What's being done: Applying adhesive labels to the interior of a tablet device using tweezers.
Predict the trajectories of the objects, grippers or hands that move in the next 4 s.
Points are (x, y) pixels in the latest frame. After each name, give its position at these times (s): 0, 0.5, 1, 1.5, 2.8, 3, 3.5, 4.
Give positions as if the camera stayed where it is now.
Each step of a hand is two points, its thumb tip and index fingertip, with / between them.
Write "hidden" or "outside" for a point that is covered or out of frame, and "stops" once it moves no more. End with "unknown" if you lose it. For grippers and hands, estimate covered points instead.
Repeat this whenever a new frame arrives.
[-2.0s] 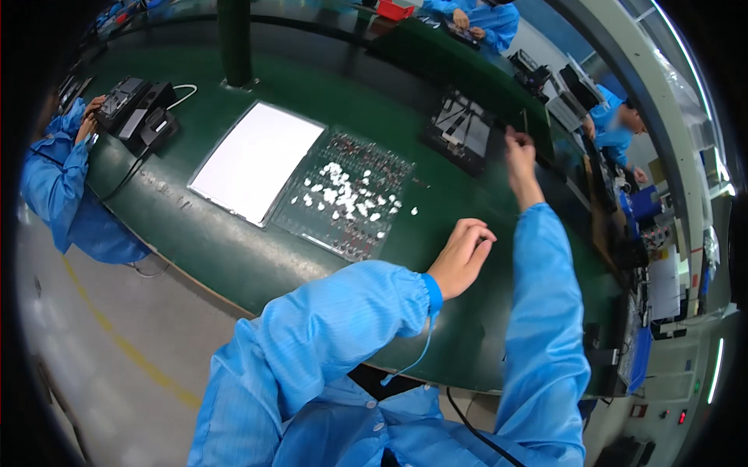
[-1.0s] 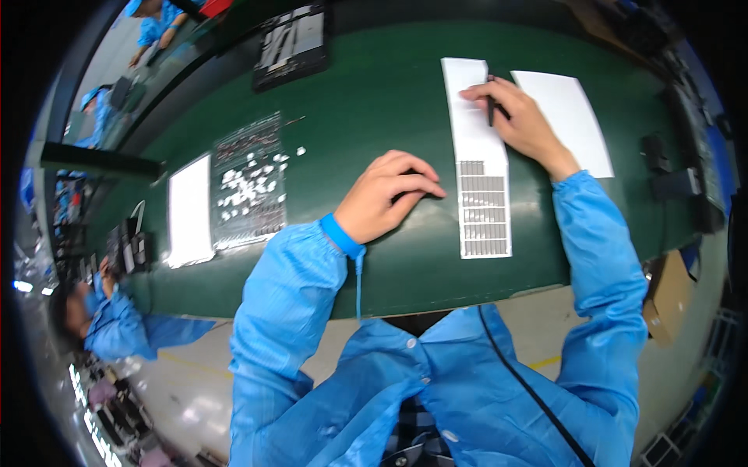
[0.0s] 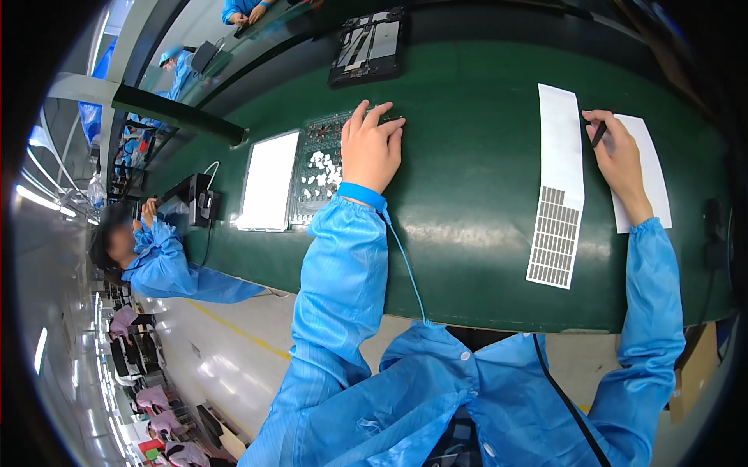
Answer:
black tweezers: (598, 133) (598, 138) (601, 137) (600, 139) (589, 144) stops
left hand: (397, 129)/(401, 119) (406, 124)/(407, 105) (473, 146)/(478, 133) (480, 157)/(474, 129) (478, 162)/(477, 137) (480, 166)/(479, 140) (481, 168)/(485, 149) (479, 176)/(486, 159)
right hand: (592, 127)/(590, 116) (596, 133)/(589, 118) (595, 133)/(589, 120) (593, 137)/(587, 122) (586, 148)/(577, 135) stops

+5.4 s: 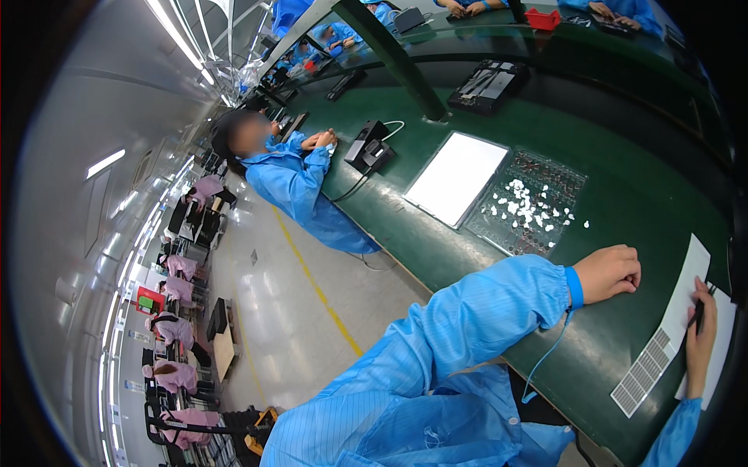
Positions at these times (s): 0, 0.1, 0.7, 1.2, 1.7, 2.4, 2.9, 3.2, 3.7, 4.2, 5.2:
black tweezers: (701, 309) (701, 309) (701, 309) (700, 309) (701, 309) (701, 310) (701, 310) (701, 309) (697, 313) (694, 307) (641, 92)
left hand: (628, 292)/(629, 284) (630, 292)/(630, 283) (633, 298)/(635, 284) (634, 297)/(635, 286) (638, 289)/(642, 284) (631, 288)/(640, 291) (632, 285)/(651, 279) (626, 300)/(649, 270) (624, 298)/(653, 256) (622, 305)/(647, 271) (637, 295)/(644, 292)
right hand: (698, 312)/(698, 294) (698, 312)/(698, 293) (697, 310)/(697, 295) (697, 310)/(697, 295) (697, 310)/(697, 294) (698, 311)/(697, 294) (698, 312)/(697, 296) (696, 310)/(696, 294) (689, 313)/(692, 294) (686, 314)/(690, 300) (642, 95)/(636, 78)

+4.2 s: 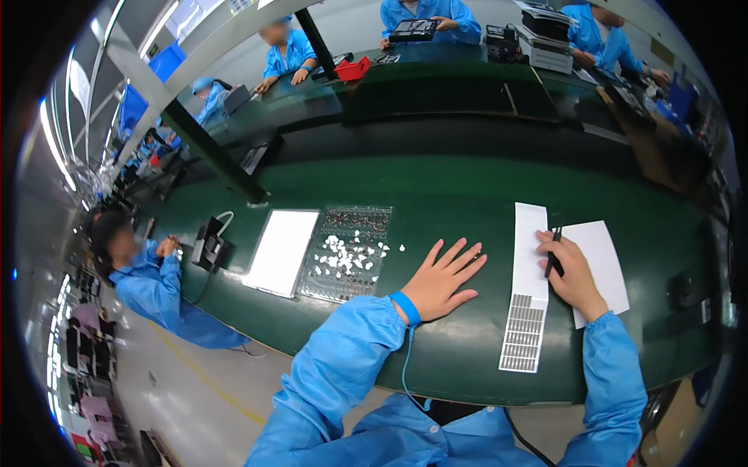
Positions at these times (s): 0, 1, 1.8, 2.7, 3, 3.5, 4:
black tweezers: (553, 253) (448, 103) hidden hidden (572, 240) (552, 245) (542, 248)
open tablet with exposed interior: (414, 30) (404, 95) (422, 102) (469, 327) (476, 314) (464, 312) (474, 320)
tiny black electronic component: (477, 256) hidden hidden hidden hidden (424, 243) (512, 248)
left hand: (473, 292)/(485, 254) (477, 279)/(483, 273) (476, 279)/(480, 275) (423, 233)/(472, 234) (457, 300)/(437, 225) (440, 302)/(431, 240) (488, 284)/(511, 237)
right hand: (547, 264)/(544, 251) (449, 106)/(442, 93) (469, 129)/(457, 110) (562, 245)/(561, 220) (553, 231)/(556, 215) (538, 248)/(538, 228) (519, 255)/(519, 236)

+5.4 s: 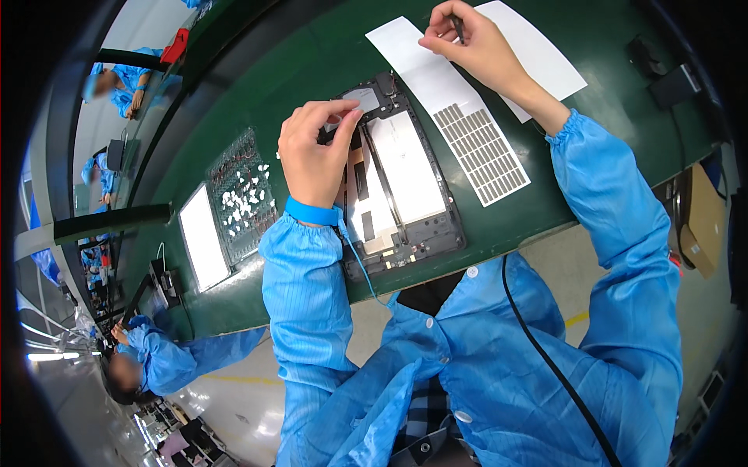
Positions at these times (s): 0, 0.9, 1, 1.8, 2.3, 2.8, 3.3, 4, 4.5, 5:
black tweezers: (458, 28) (402, 61) (402, 62) (405, 61) (407, 60) (407, 61) (410, 61) (396, 62) (397, 53) (478, 35)
tiny black electronic component: (359, 109) (373, 99) (373, 100) (380, 112) (380, 103) (382, 113) (389, 110) (382, 107) (375, 105) hidden
left hand: (356, 112)/(352, 105) (363, 104)/(365, 93) (363, 104)/(365, 96) (376, 116)/(366, 118) (376, 111)/(367, 115) (377, 118)/(372, 118) (383, 120)/(377, 120) (377, 110)/(367, 113) (371, 105)/(361, 104) (438, 126)/(449, 111)
right hand: (428, 30)/(425, 26) (380, 101)/(388, 80) (381, 103)/(388, 81) (391, 91)/(380, 69) (394, 102)/(377, 70) (392, 101)/(380, 71) (396, 102)/(387, 69) (387, 101)/(383, 75) (383, 90)/(380, 63) (464, 35)/(452, 41)

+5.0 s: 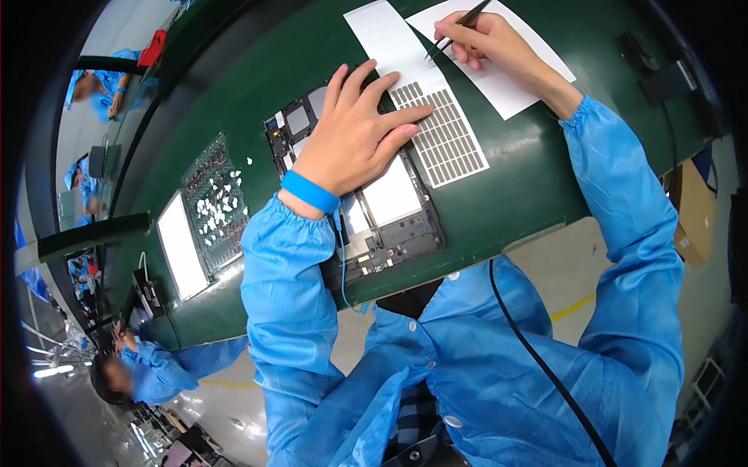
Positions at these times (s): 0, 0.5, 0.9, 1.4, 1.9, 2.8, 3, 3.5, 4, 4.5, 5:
black tweezers: (458, 28) (446, 36) (443, 35) (461, 22) (313, 72) (306, 75) (307, 78) (394, 14) (432, 42) (443, 22) (359, 50)
small gray adhesive label: (418, 90) (418, 90) (418, 84) (421, 59) (280, 139) (280, 145) (284, 142) hidden hidden hidden hidden
small gray adhesive label: hidden hidden hidden hidden hidden hidden hidden (411, 90) (411, 90) (409, 61) (336, 105)
left hand: (413, 126)/(426, 109) (414, 122)/(433, 105) (416, 123)/(431, 107) (276, 123)/(282, 109) (284, 142)/(279, 118) (283, 146)/(281, 131) (283, 150)/(291, 133) (281, 152)/(296, 134) (405, 132)/(418, 113) (401, 129)/(415, 104) (312, 127)/(316, 95)
right hand: (444, 29)/(430, 35) (437, 44)/(426, 47) (434, 42)/(421, 48) (453, 15)/(433, 26) (293, 77)/(307, 80) (290, 84)/(304, 83) (289, 85)/(302, 82) (386, 10)/(380, 12) (419, 40)/(418, 44) (432, 20)/(425, 28) (343, 45)/(350, 58)

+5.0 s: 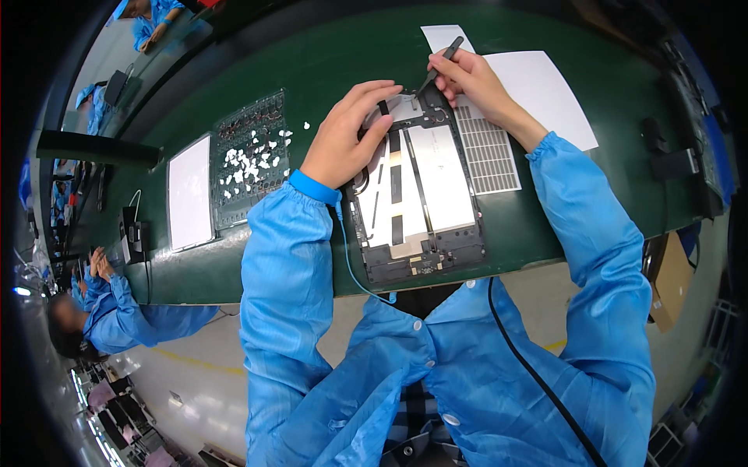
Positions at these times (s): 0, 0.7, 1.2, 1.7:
black tweezers: (439, 65) (436, 65) (475, 69) (495, 132)
left hand: (384, 115)/(398, 89) (393, 124)/(409, 104) (398, 124)/(411, 105) (361, 89)/(366, 78)
right hand: (430, 56)/(427, 69) (424, 62)/(422, 71) (465, 65)/(453, 59) (469, 173)/(488, 149)

